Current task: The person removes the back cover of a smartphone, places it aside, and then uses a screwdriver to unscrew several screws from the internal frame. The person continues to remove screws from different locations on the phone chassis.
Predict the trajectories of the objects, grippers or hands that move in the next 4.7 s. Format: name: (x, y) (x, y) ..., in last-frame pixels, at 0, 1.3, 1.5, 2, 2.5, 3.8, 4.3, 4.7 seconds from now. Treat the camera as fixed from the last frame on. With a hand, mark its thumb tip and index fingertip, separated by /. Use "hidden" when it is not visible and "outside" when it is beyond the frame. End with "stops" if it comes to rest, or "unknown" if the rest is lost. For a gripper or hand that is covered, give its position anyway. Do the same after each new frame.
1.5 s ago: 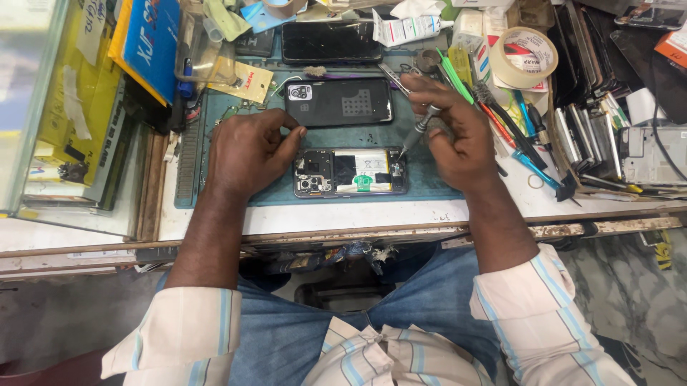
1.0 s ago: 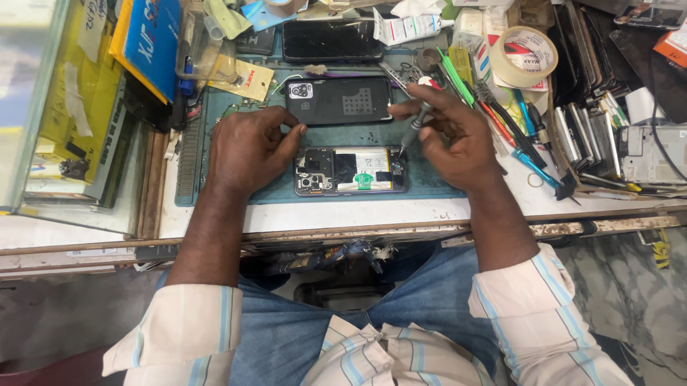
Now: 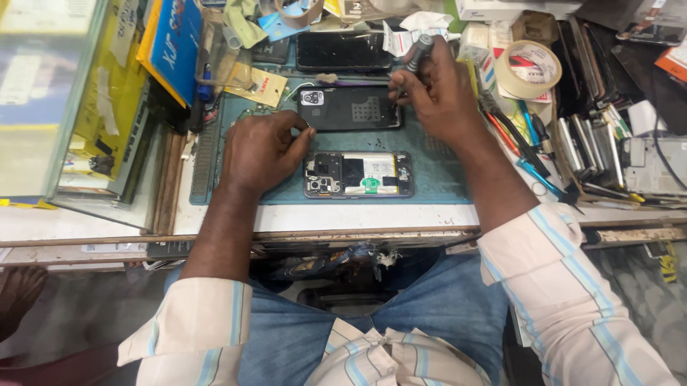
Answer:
grey precision screwdriver: (413, 64) (423, 71) (419, 71) (416, 70) (418, 71) (401, 78) (375, 96) (409, 59)
left hand: (310, 133)/(302, 132) (280, 199)/(273, 176) (298, 238)/(293, 206) (323, 225)/(315, 193) (362, 219)/(352, 183) (325, 198)/(308, 148) stops
right hand: (399, 72)/(410, 57) (410, 75)/(414, 64) (407, 79)/(410, 64) (404, 81)/(407, 65) (406, 79)/(409, 65) (383, 89)/(397, 66) (365, 114)/(371, 91) (398, 73)/(409, 51)

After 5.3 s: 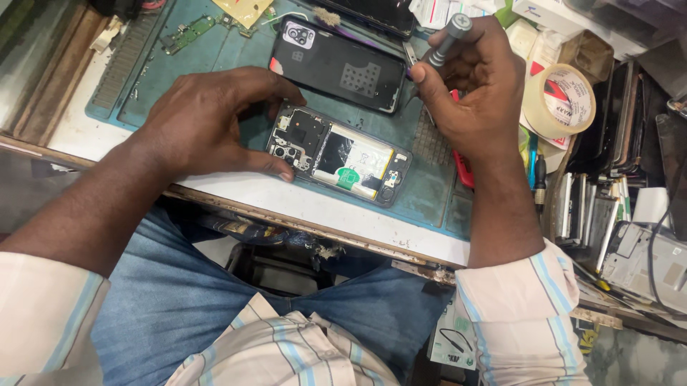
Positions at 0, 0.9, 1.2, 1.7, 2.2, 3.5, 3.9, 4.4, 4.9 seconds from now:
grey precision screwdriver: (438, 54) (372, 81) (359, 91) (354, 95) (351, 104) (351, 95) stops
left hand: (286, 181)/(293, 100) (294, 186)/(292, 112) (293, 189)/(294, 110) (294, 190)/(292, 111) (296, 191)/(293, 109) (297, 146)/(296, 109) (296, 150)/(297, 111) (296, 151)/(297, 111) (295, 146)/(293, 116)
right hand: (415, 66)/(443, 49) (355, 97)/(389, 38) (344, 108)/(360, 51) (337, 113)/(354, 60) (328, 122)/(343, 73) (361, 108)/(342, 46) (375, 106)/(345, 47) (357, 103)/(344, 35) (332, 123)/(341, 48)

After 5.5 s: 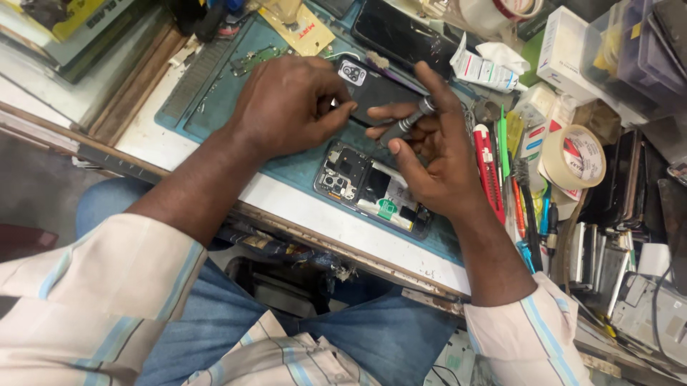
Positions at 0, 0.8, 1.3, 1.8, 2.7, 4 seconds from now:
grey precision screwdriver: (401, 127) (482, 87) (429, 115) (393, 127) stops
left hand: (346, 104)/(336, 104) (348, 114)/(339, 113) (348, 118)/(341, 115) (342, 126)/(339, 120) stops
right hand: (391, 142)/(423, 71) (467, 85)/(478, 79) (408, 135)/(450, 84) (377, 144)/(399, 96) (367, 149)/(385, 88) (416, 147)/(394, 74)

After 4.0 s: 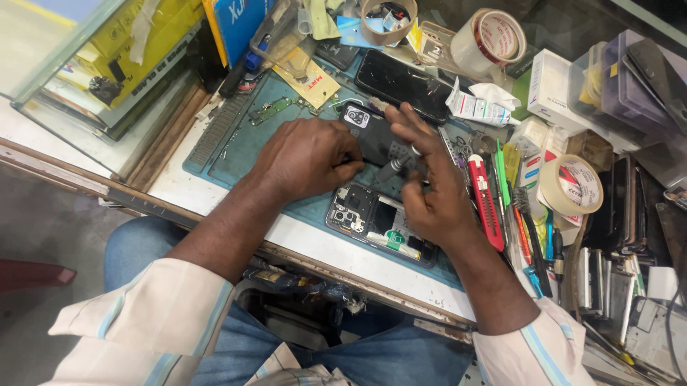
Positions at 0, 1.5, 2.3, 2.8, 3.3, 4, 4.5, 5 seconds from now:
grey precision screwdriver: (394, 166) (396, 165) (434, 145) (476, 122) (478, 123) (411, 163) (401, 173) (402, 182)
left hand: (354, 170)/(350, 161) (354, 166)/(351, 158) (356, 166)/(349, 160) (347, 173)/(346, 170) (345, 187)/(358, 171) (348, 180)/(346, 172) stops
right hand: (419, 183)/(395, 124) (389, 179)/(400, 119) (425, 154)/(466, 100) (466, 122)/(483, 110) (471, 117)/(485, 108) (393, 176)/(415, 126) (389, 185)/(400, 141) (396, 192)/(397, 164)

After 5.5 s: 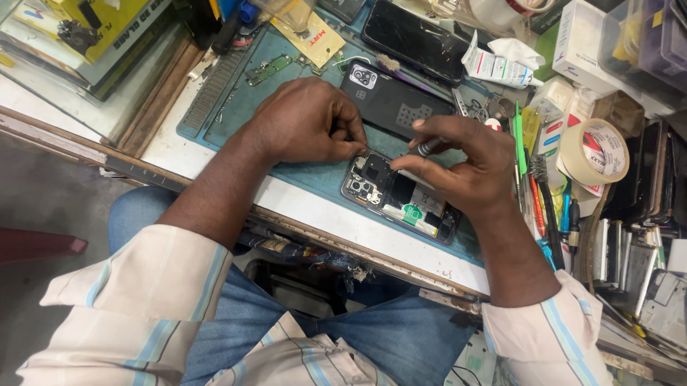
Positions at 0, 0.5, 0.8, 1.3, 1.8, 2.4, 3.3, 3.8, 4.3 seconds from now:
grey precision screwdriver: (419, 151) (417, 153) (410, 157) (417, 151) (418, 151) (416, 148) (416, 142) (472, 98) (497, 91)
right hand: (394, 169)/(418, 128) (401, 165)/(413, 130) (400, 170)/(399, 126) (439, 160)/(410, 112) (441, 160)/(415, 108) (425, 158)/(414, 106) (410, 157)/(418, 93) (462, 102)/(488, 57) (492, 87)/(498, 80)

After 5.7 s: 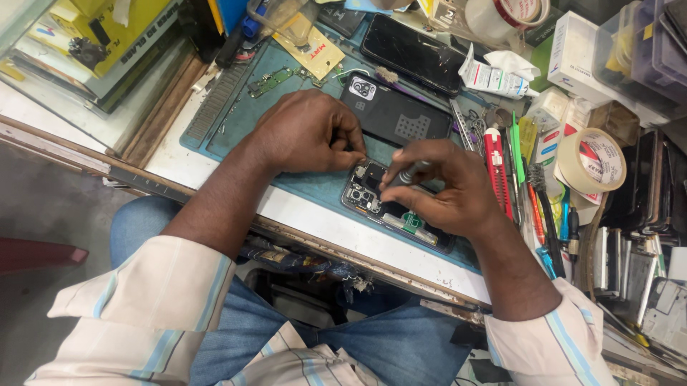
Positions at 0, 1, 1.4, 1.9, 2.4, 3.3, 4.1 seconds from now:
grey precision screwdriver: (406, 176) (400, 179) (399, 179) (400, 178) (402, 180) (454, 125) (480, 106)
right hand: (386, 199)/(399, 154) (420, 183)/(388, 149) (421, 178)/(386, 142) (422, 173)/(386, 134) (428, 178)/(386, 144) (440, 142)/(469, 80) (473, 99)/(487, 92)

